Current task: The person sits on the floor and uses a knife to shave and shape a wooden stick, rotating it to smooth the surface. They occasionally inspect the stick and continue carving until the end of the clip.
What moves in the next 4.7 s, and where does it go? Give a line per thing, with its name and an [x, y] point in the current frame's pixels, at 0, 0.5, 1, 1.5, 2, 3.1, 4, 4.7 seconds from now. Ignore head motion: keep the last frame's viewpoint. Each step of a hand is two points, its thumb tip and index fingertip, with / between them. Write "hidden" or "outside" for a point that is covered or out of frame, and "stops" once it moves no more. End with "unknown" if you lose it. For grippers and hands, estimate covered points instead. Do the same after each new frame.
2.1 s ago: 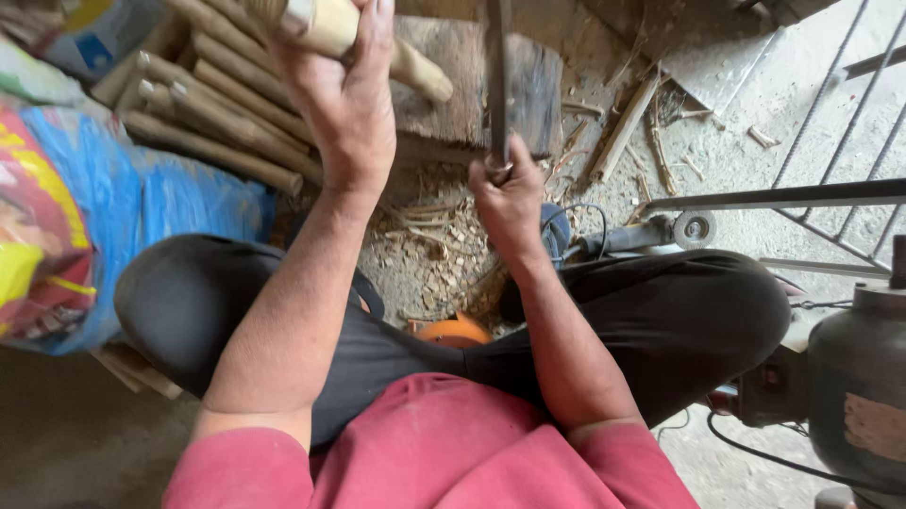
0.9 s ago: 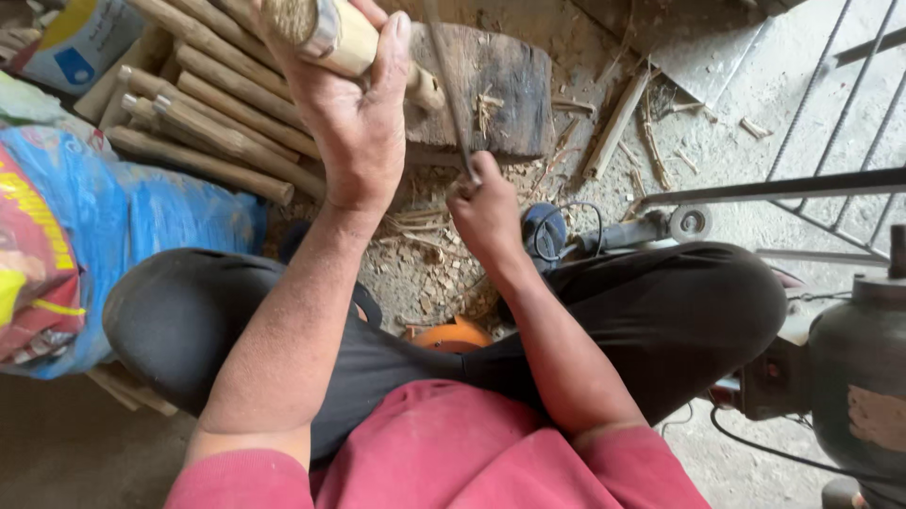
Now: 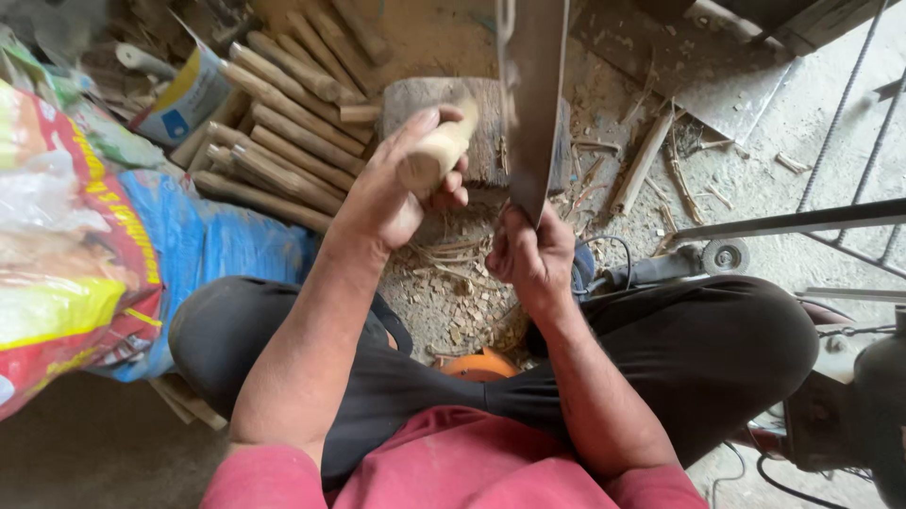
wooden stick with metal ferrule: [442, 144] [416, 118] [415, 120] [397, 122] [400, 127] [427, 118] [421, 119] [419, 103]
large knife with reddish handle: [532, 120] [459, 114] [476, 117] [446, 135] [456, 134] [507, 129] [479, 157] [501, 124]
left hand: [428, 120]/[455, 113] [418, 146]/[410, 95] [423, 138]/[398, 84] [434, 137]/[410, 93] [435, 125]/[403, 94] [430, 135]/[393, 93] [436, 149]/[402, 103] [403, 97]/[408, 83]
right hand: [515, 212]/[501, 223] [478, 220]/[474, 231] [475, 232]/[473, 227] [472, 230]/[476, 228] [474, 230]/[474, 230] [502, 226]/[504, 223] [483, 240]/[474, 244] [517, 236]/[509, 237]

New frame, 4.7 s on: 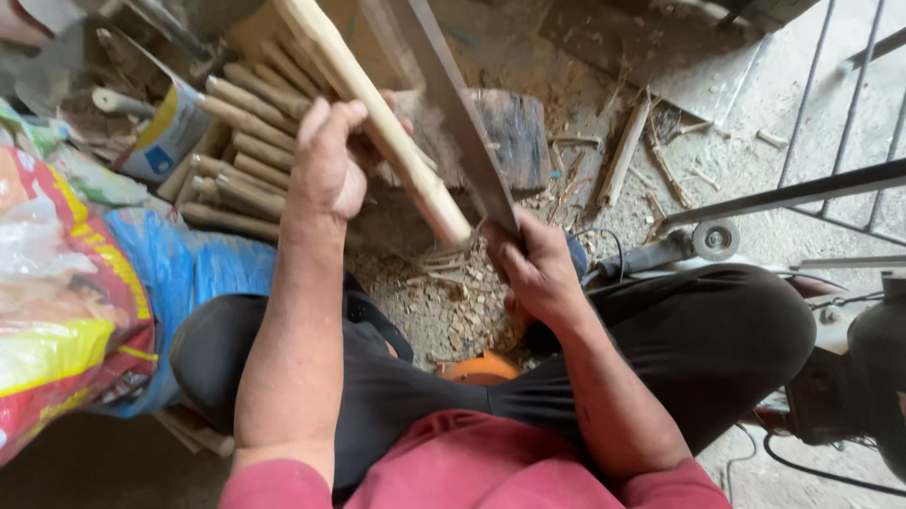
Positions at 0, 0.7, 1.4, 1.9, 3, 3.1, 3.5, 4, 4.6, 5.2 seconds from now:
wooden stick with metal ferrule: [377, 113] [351, 113] [346, 110] [351, 117] [357, 123] [352, 117] [354, 140] [363, 138] [363, 148] [365, 140]
large knife with reddish handle: [460, 124] [451, 127] [440, 127] [421, 145] [453, 136] [433, 136] [429, 144] [438, 144] [460, 145] [464, 158]
left hand: [358, 110]/[363, 93] [370, 134]/[342, 101] [373, 130]/[351, 115] [376, 128]/[352, 110] [387, 132]/[356, 111] [389, 124]/[353, 103] [389, 132]/[363, 118] [398, 137]/[376, 125] [393, 162]/[359, 129] [397, 165]/[367, 129]
right hand: [491, 235]/[483, 237] [470, 207]/[470, 208] [456, 213]/[458, 217] [454, 210]/[463, 215] [463, 209]/[462, 217] [461, 206]/[464, 210] [458, 209]/[467, 212] [465, 208]/[464, 208] [471, 202]/[474, 207] [470, 208]/[467, 223]

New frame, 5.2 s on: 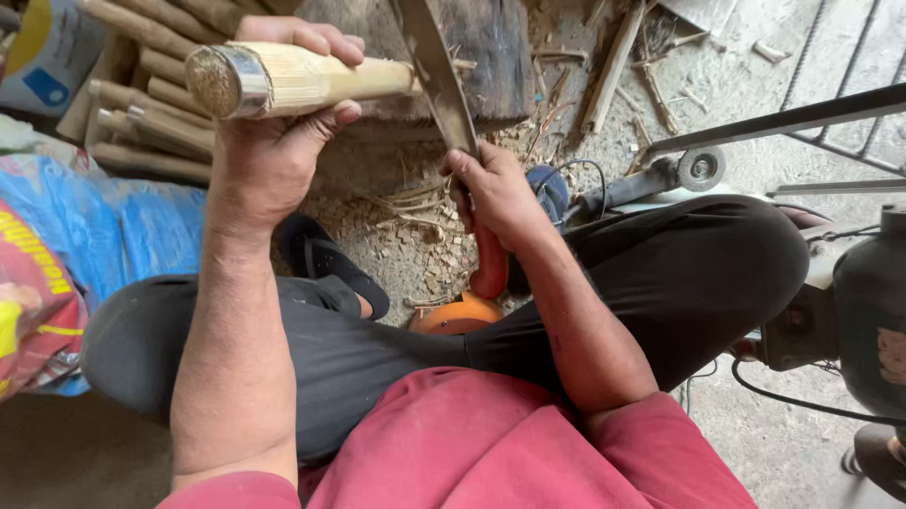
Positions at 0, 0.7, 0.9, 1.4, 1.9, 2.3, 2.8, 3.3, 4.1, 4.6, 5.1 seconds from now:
wooden stick with metal ferrule: [319, 79] [353, 98] [359, 118] [345, 80] [343, 82] [348, 84] [336, 71] [345, 89] [344, 81] [342, 54] [304, 17]
large knife with reddish handle: [447, 102] [462, 77] [347, 80] [369, 62] [363, 65] [367, 70] [405, 81] [394, 123] [421, 88] [444, 76] [428, 70]
left hand: [363, 113]/[320, 64] [335, 72]/[331, 24] [345, 67]/[374, 56] [342, 137]/[300, 43] [359, 109]/[311, 52] [353, 95]/[320, 46] [335, 105]/[300, 54] [346, 105]/[298, 56] [338, 107]/[316, 36] [326, 35]/[311, 15] [348, 45]/[315, 9]
right hand: [454, 163]/[451, 181] [467, 182]/[454, 188] [437, 207]/[432, 208] [428, 187]/[431, 194] [433, 198]/[433, 198] [435, 203]/[441, 207] [449, 208]/[452, 210] [450, 213]/[452, 207] [441, 194]/[437, 211] [473, 191]/[469, 199] [456, 164]/[456, 173]

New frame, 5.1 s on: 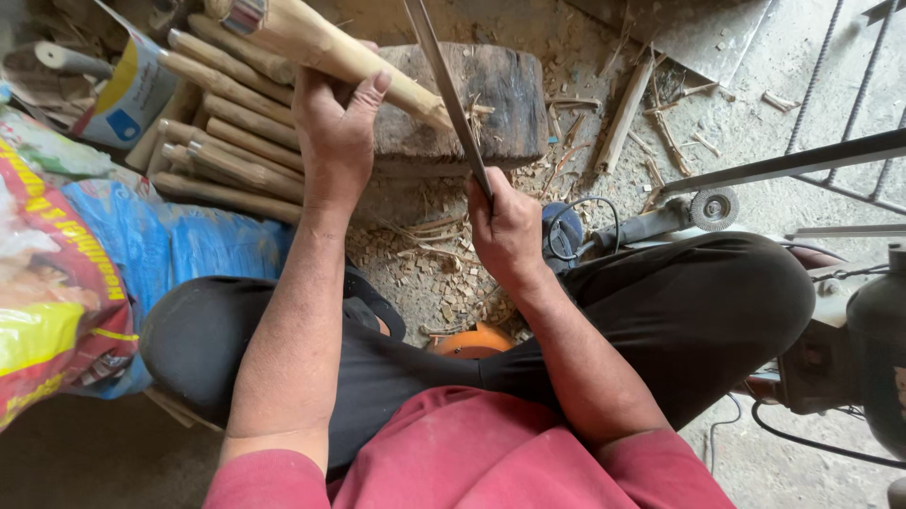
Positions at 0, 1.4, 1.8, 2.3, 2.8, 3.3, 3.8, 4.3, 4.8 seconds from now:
wooden stick with metal ferrule: [347, 57] [359, 74] [317, 74] [313, 66] [307, 83] [338, 112] [360, 123] [371, 113] [393, 101]
large knife with reddish handle: [453, 102] [467, 123] [485, 121] [458, 131] [439, 108] [394, 84] [394, 126] stops
left hand: [384, 80]/[356, 50] [389, 88]/[365, 62] [355, 87]/[320, 56] [364, 87]/[333, 55] [323, 91]/[314, 46] [291, 76]/[338, 73] [317, 82]/[348, 67] [334, 88]/[354, 61] [366, 108]/[385, 71]
right hand: [475, 186]/[475, 195] [478, 183]/[470, 196] [474, 183]/[468, 193] [462, 185]/[459, 202] [465, 173]/[479, 166] [431, 154]/[439, 114] [398, 215]/[388, 189] [390, 230]/[395, 175] [391, 228]/[400, 181]

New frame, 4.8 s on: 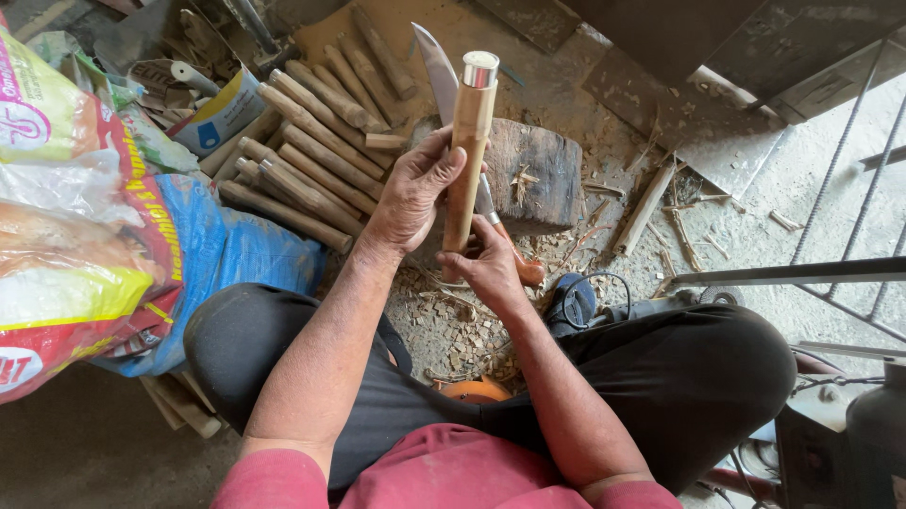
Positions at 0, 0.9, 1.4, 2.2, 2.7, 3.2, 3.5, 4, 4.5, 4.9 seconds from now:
wooden stick with metal ferrule: [469, 153] [450, 168] [450, 155] [457, 159] [461, 159] [449, 164] [446, 166] [450, 177] [641, 104] [645, 148]
left hand: [454, 153]/[472, 128] [439, 142]/[456, 133] [425, 133]/[448, 113] [440, 141]/[451, 108] [439, 138]/[456, 102] [435, 138]/[441, 112] [421, 131]/[442, 115] [465, 149]/[466, 138] [379, 104]/[383, 88] [332, 152]/[326, 150]
right hand: [436, 259]/[451, 221] [449, 253]/[446, 212] [457, 246]/[437, 221] [433, 270]/[443, 228] [431, 265]/[437, 233] [473, 231]/[446, 226] [475, 238]/[443, 223] [446, 266]/[438, 227] [611, 154]/[633, 140] [605, 185]/[632, 164]

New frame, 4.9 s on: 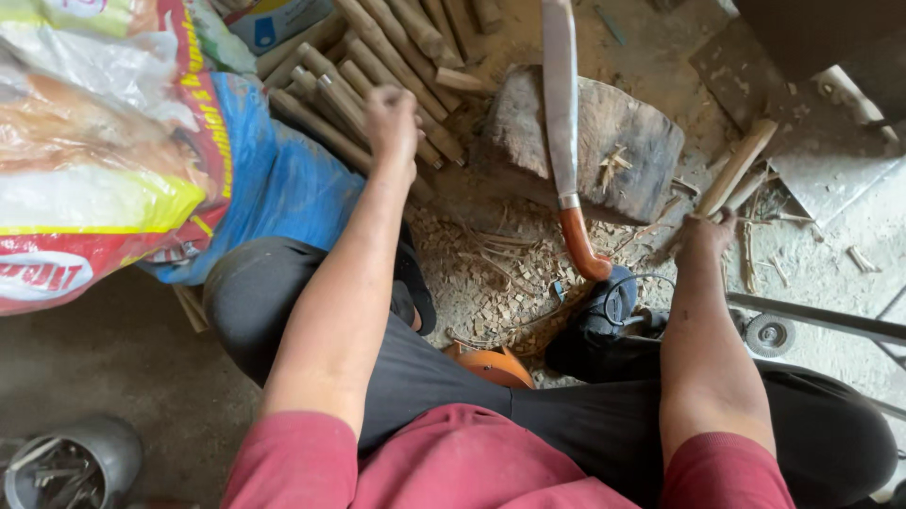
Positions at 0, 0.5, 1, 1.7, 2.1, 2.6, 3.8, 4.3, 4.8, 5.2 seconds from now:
wooden stick with metal ferrule: [736, 170] [677, 211] stops
large knife with reddish handle: [562, 139] [562, 139] [560, 143] [572, 166] [674, 186] [564, 195] [561, 198] [570, 185] [575, 183] [628, 182]
wooden stick with metal ferrule: [467, 82] [467, 82] [507, 85] [575, 60] [627, 254] [651, 238] [641, 245] [571, 210] [581, 205] [590, 157]
left hand: [408, 96]/[401, 91] [474, 81]/[482, 62] [471, 109]/[461, 95] [526, 107]/[537, 70] [560, 191]/[577, 191] [576, 166]/[605, 169] [576, 158]/[603, 169] [545, 124]/[578, 140] [552, 127]/[576, 130] [551, 135]/[558, 95]
right hand: [690, 206]/[727, 191] [605, 225]/[617, 202] [568, 250]/[598, 211] [563, 265]/[569, 269] [615, 258]/[615, 264] [544, 270]/[552, 272] [542, 271]/[551, 267] [547, 265]/[549, 264] [565, 262]/[555, 269] [600, 280]/[585, 277]

